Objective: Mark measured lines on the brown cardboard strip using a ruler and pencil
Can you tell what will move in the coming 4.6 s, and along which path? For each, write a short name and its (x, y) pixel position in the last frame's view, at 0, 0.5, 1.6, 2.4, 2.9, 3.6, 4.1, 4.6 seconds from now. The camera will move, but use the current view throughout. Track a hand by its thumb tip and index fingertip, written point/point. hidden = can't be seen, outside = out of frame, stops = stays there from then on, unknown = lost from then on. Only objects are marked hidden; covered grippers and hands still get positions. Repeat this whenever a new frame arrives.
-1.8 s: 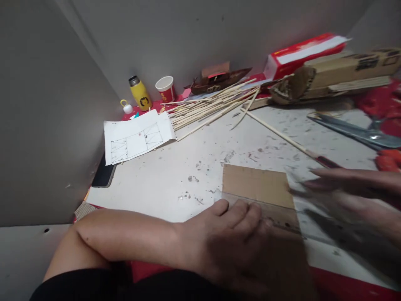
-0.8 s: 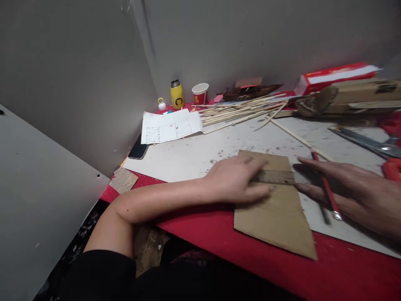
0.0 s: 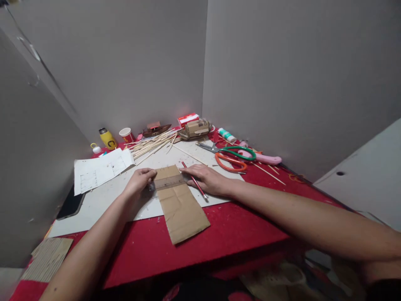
brown cardboard strip: (179, 202) (159, 188) (180, 197) (169, 190) (159, 191) (163, 191) (167, 205) (168, 204)
clear plastic ruler: (170, 181) (185, 170) hidden hidden (180, 170) (208, 147) (195, 144) (206, 148)
red pencil: (195, 181) (199, 172) (222, 173) (204, 165) (197, 175) (218, 148) (211, 152) (216, 147)
left hand: (156, 168)/(157, 168) (134, 158)/(136, 162) (164, 174)/(162, 189) (159, 177)/(160, 175) (152, 177)/(152, 170) (152, 178)/(151, 175) (159, 182)/(153, 185) (158, 182)/(152, 183)
right hand: (186, 182)/(177, 172) (192, 172)/(187, 161) (187, 167)/(190, 181) (188, 166)/(185, 160) (191, 175)/(185, 168) (202, 144)/(202, 140) (198, 150)/(196, 146) (202, 143)/(201, 141)

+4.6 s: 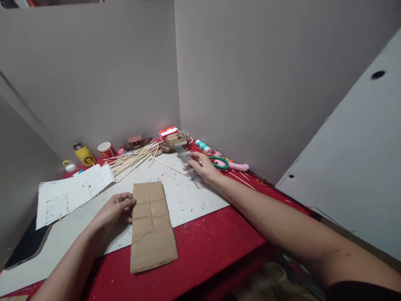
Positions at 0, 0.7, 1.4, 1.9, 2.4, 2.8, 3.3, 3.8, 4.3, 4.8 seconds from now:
clear plastic ruler: (187, 161) (164, 168) (186, 164) (159, 185) (159, 179) (163, 165) (151, 161) (152, 165) (147, 168) (146, 170)
red pencil: (195, 160) (188, 175) (195, 160) (181, 186) (179, 171) (185, 157) (185, 166) (185, 161) (188, 140) (180, 134)
left hand: (141, 201)/(135, 202) (139, 201)/(136, 202) (129, 188)/(125, 201) (145, 172)/(145, 173) (148, 185)/(151, 187) (150, 181)/(151, 182) (146, 173)/(144, 176) stops
right hand: (183, 157)/(182, 154) (174, 177)/(168, 171) (182, 161)/(175, 157) (174, 190)/(162, 187) (174, 181)/(167, 168) (182, 164)/(181, 148) (178, 168)/(175, 164) (180, 162)/(177, 154) (184, 134)/(179, 136) (174, 142)/(178, 131)

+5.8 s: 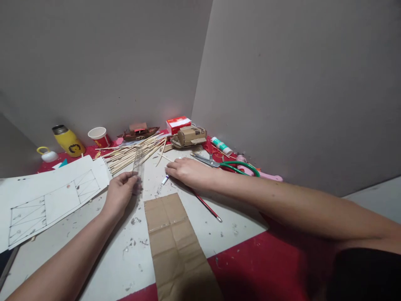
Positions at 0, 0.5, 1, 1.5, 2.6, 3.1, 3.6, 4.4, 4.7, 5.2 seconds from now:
white marker with purple band: (168, 175) (177, 176) (175, 205) (179, 207) (115, 160) (149, 183) (167, 213) (161, 206) (164, 197) (240, 132)
small white marker cap: (165, 181) (188, 196) (194, 229) (199, 231) (174, 217) (181, 179) (183, 176) (186, 180) (174, 182) (174, 182)
left hand: (141, 176)/(139, 175) (144, 172)/(141, 168) (167, 182)/(165, 191) (161, 177)/(166, 188) (116, 147)/(115, 164) (159, 178)/(159, 192) (180, 211)/(177, 227) (174, 199)/(171, 212) (180, 193)/(169, 207) (169, 137)/(167, 139)
right hand: (173, 175)/(172, 177) (168, 174)/(173, 181) (166, 198)/(167, 211) (170, 198)/(170, 213) (170, 239)/(184, 250) (179, 176)/(186, 180) (181, 174)/(184, 182) (180, 189)/(181, 187) (173, 194)/(167, 186) (236, 128)/(238, 134)

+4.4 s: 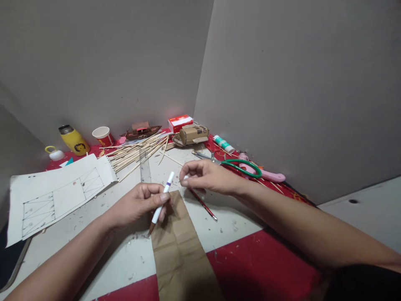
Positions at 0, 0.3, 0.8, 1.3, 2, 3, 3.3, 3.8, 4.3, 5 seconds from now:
white marker with purple band: (162, 202) (164, 194) (238, 132) (230, 145) (247, 182) (216, 244) (221, 241) (217, 241) (214, 239) (207, 246)
small white marker cap: (186, 178) (175, 181) (175, 181) (175, 181) hidden hidden hidden hidden hidden hidden
cardboard boat model with printed characters: (191, 135) (191, 135) (191, 135) (192, 135) (165, 185) (173, 205) (173, 204) (173, 205) (176, 200) (176, 202)
left hand: (173, 196)/(171, 208) (179, 191)/(170, 204) (170, 137)/(168, 138) (179, 132)/(176, 135) (136, 194)/(138, 185) (152, 221)/(146, 206) (155, 217)/(148, 208) (136, 205)/(134, 199) (158, 198)/(166, 188) (159, 199)/(167, 189)
right hand: (180, 186)/(181, 185) (174, 192)/(168, 184) (236, 127)/(238, 133) (229, 144)/(223, 144) (246, 179)/(228, 176) (212, 242)/(192, 237) (215, 236)/(199, 234) (214, 241)/(196, 235) (211, 239)/(195, 235) (209, 242)/(192, 236)

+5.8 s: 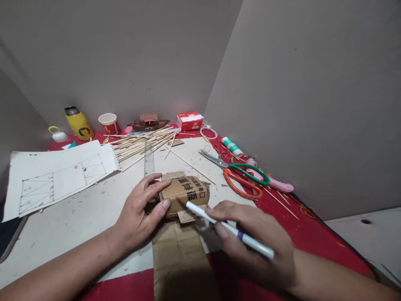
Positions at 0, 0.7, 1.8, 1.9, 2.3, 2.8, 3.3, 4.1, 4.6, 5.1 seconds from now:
white marker with purple band: (226, 227) (226, 234) (217, 203) (217, 215) (214, 196) (208, 212) (223, 230) (235, 235) (236, 229) (228, 204)
cardboard boat model with printed characters: (180, 196) (182, 200) (182, 205) (182, 204) (182, 206) (183, 207) (186, 206) (186, 203) (182, 194) (177, 187)
left hand: (167, 200)/(171, 183) (169, 209)/(172, 182) (157, 204)/(161, 181) (156, 205)/(162, 182) (155, 207)/(164, 181) (156, 208)/(166, 182) (157, 208)/(167, 183) (156, 204)/(162, 179) (154, 198)/(159, 173) (152, 193)/(153, 167)
right hand: (220, 224)/(206, 222) (222, 221)/(208, 219) (215, 201)/(202, 204) (211, 206)/(198, 208) (204, 199)/(195, 202) (201, 212)/(190, 208) (214, 225)/(203, 221) (224, 228)/(212, 227) (228, 231)/(217, 231) (223, 202)/(218, 199)

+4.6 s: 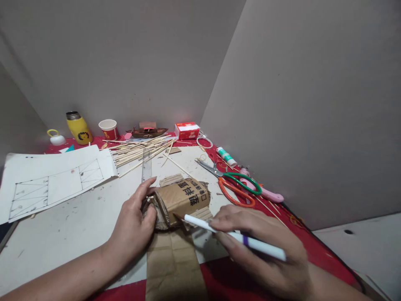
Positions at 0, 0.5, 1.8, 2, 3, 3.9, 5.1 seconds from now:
white marker with purple band: (230, 235) (223, 211) (221, 213) (219, 222) (223, 213) (245, 180) (242, 183)
cardboard boat model with printed characters: (179, 201) (175, 194) (177, 197) (177, 196) (177, 200) (171, 190) (173, 193)
left hand: (152, 205)/(157, 180) (150, 199)/(152, 174) (145, 198)/(152, 173) (145, 198)/(154, 173) (147, 201)/(157, 175) (146, 194)/(146, 170) (144, 194)/(148, 171)
right hand: (223, 237)/(213, 236) (219, 210)/(214, 206) (217, 212)/(210, 204) (214, 221)/(205, 211) (217, 218)/(209, 206) (233, 190)/(235, 176) (227, 190)/(233, 177)

